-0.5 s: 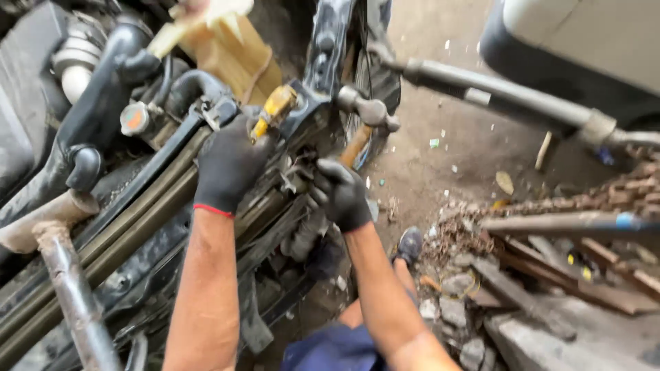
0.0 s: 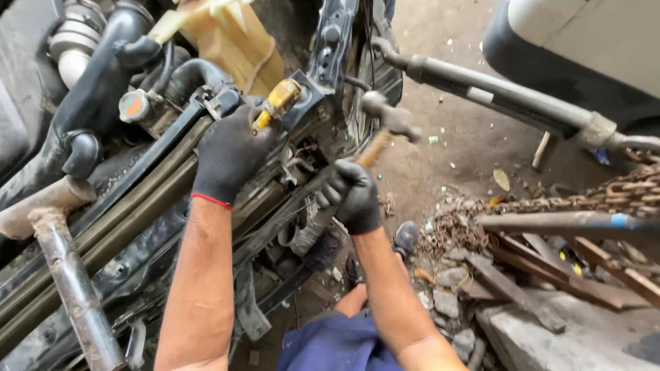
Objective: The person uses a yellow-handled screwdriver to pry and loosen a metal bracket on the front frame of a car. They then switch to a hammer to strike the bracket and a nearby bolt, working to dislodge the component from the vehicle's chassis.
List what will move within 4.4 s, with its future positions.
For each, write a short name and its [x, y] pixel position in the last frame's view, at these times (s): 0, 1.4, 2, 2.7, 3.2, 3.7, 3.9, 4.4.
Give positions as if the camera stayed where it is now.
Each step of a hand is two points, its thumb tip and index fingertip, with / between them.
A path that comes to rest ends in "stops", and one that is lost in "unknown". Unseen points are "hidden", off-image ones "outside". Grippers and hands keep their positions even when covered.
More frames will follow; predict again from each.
ball-peen hammer with wooden handle: [366, 158] [382, 162] [438, 123] [423, 91] outside outside outside [397, 90]
left hand: [272, 125]/[258, 110] [276, 125]/[263, 111] [283, 118]/[267, 109] [286, 112]/[269, 112] [288, 115]/[268, 128] [284, 102]/[265, 125] [285, 108]/[267, 126] [293, 108]/[275, 125]
right hand: [341, 160]/[348, 180] [355, 163]/[359, 178] [406, 116]/[403, 134] [404, 103]/[408, 120] outside outside [463, 1]/[471, 36] [399, 92]/[393, 92]

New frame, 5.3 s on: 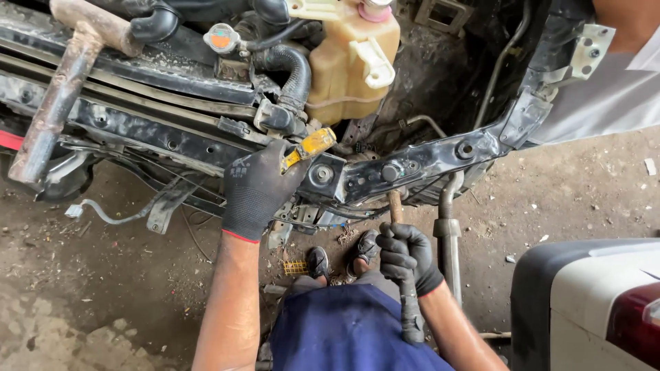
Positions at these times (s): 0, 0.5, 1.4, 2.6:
ball-peen hammer with wooden handle: [398, 229] [402, 237] [394, 251] [373, 246]
left hand: [309, 162]/[286, 154] [308, 164]/[280, 162] [304, 172]/[281, 168] [309, 171]/[282, 168]
right hand: [396, 226]/[393, 232] [393, 249]/[387, 230] [385, 255]/[385, 247] [358, 254]/[360, 243]

